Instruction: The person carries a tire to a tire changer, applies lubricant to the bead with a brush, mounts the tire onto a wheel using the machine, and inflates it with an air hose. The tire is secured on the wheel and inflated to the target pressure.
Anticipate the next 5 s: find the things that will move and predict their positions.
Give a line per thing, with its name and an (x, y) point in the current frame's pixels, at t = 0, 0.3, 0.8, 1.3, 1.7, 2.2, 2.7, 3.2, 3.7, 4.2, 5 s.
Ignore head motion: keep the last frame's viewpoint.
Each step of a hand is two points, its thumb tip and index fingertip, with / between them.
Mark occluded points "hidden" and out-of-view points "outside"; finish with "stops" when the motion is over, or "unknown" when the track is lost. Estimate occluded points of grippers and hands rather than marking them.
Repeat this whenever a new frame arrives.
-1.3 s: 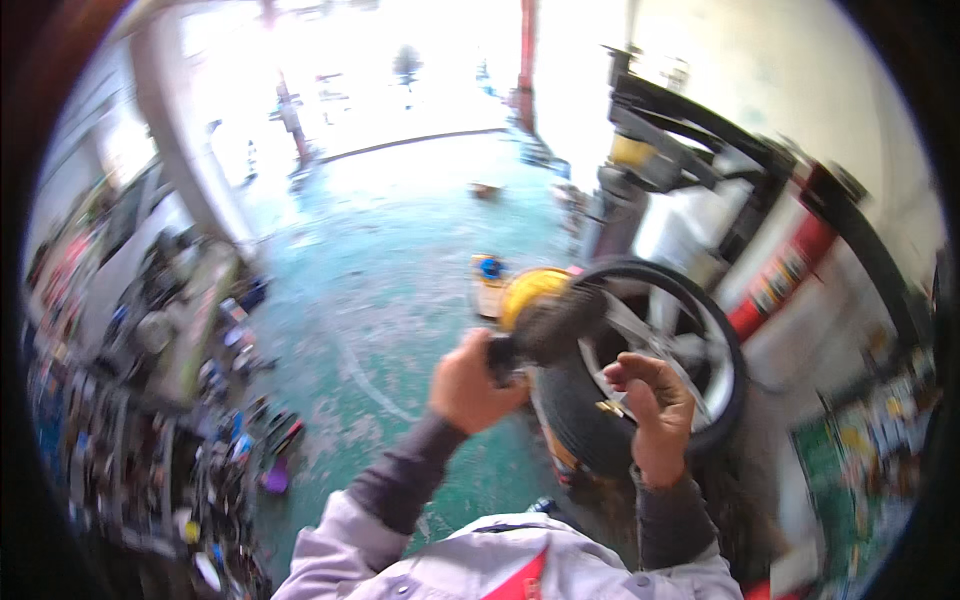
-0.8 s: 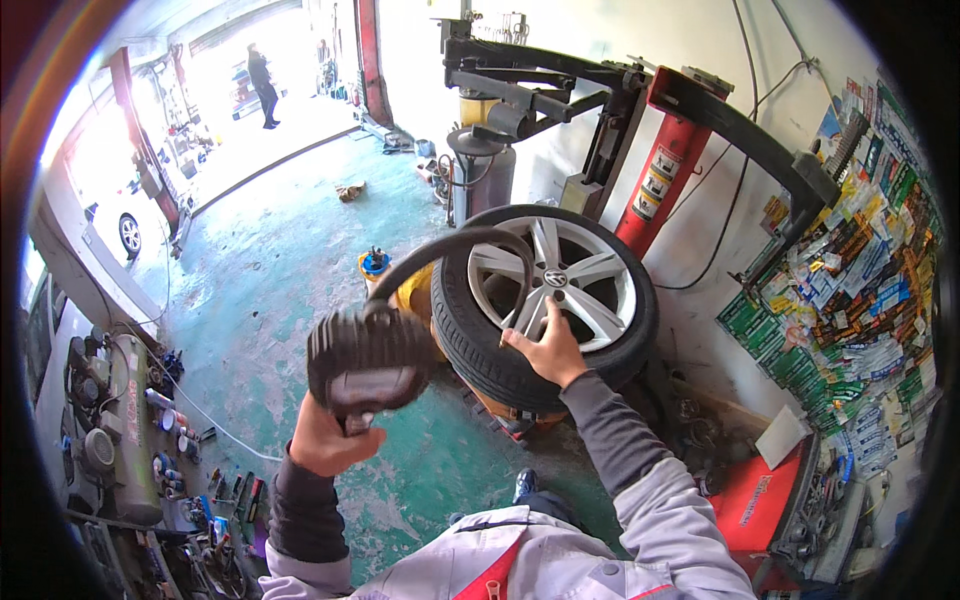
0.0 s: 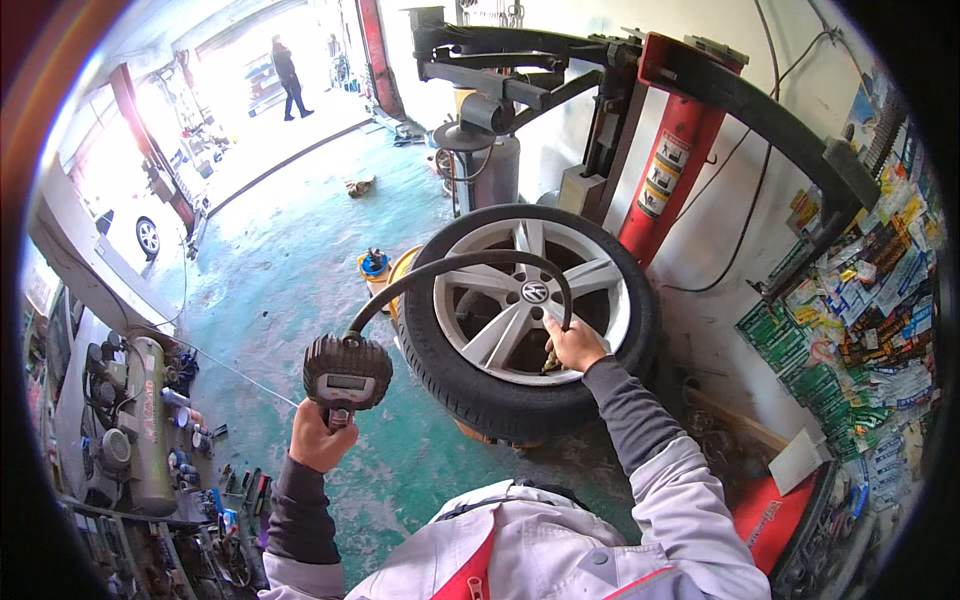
digital tire inflator gauge with hose: (346, 375) (342, 379) (321, 377) (313, 383) (359, 401) (386, 359) (434, 340) (444, 343) (391, 372) (369, 392) (394, 402)
left hand: (349, 428)/(352, 404) (347, 428)/(347, 418) (330, 432)/(330, 421) (321, 435)/(322, 428) (362, 440)/(349, 440) (382, 406)/(366, 408) (425, 396)/(421, 403) (438, 393)/(422, 396) (390, 418)/(379, 418) (373, 439)/(358, 441) (393, 454)/(378, 456)
right hand: (545, 317)/(553, 347) (539, 327)/(546, 349) (540, 354)/(543, 356) (540, 341)/(542, 345) (543, 348)/(565, 340) (546, 405)/(572, 379) (540, 438)/(571, 399) (547, 439)/(574, 399) (551, 434)/(577, 397) (484, 450)/(502, 426) (359, 504)/(363, 508)

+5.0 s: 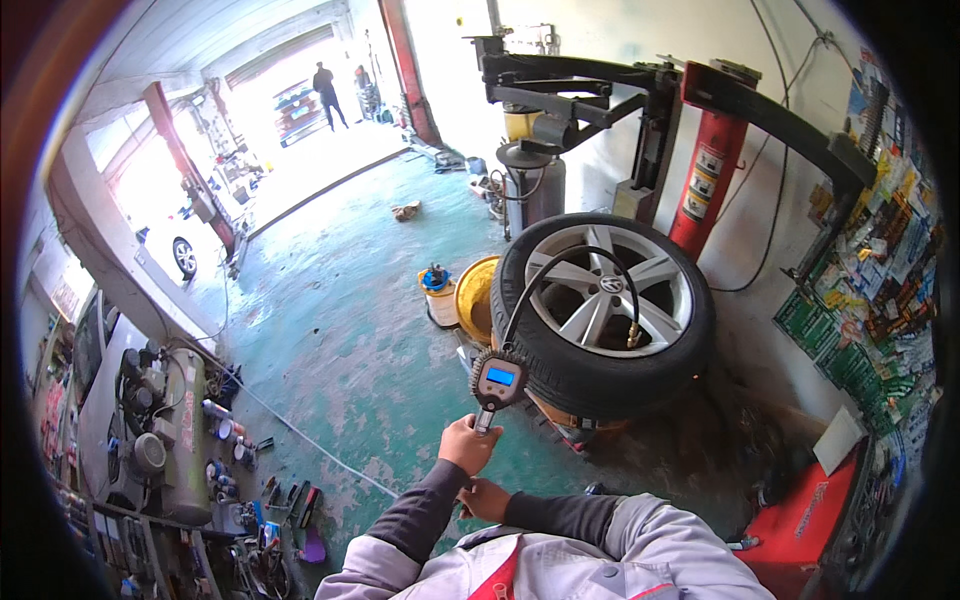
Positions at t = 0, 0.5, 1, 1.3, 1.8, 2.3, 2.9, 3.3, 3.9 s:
digital tire inflator gauge with hose: (499, 379) (496, 380) (499, 372) (501, 372) (502, 369) (503, 360) (502, 350) (505, 343) (497, 342)
left hand: (499, 430)/(482, 434) (498, 428)/(479, 433) (498, 424)/(481, 427) (501, 424)/(484, 427) (503, 425)/(488, 424) (504, 421)/(487, 421) (501, 408)/(481, 414) (503, 418)/(485, 410) (491, 418)/(481, 413)
right hand: (452, 490)/(452, 497) (452, 488)/(450, 497) (452, 483)/(453, 491) (453, 484)/(453, 492) (455, 482)/(459, 492) (455, 478)/(458, 489) (447, 460)/(449, 481) stops

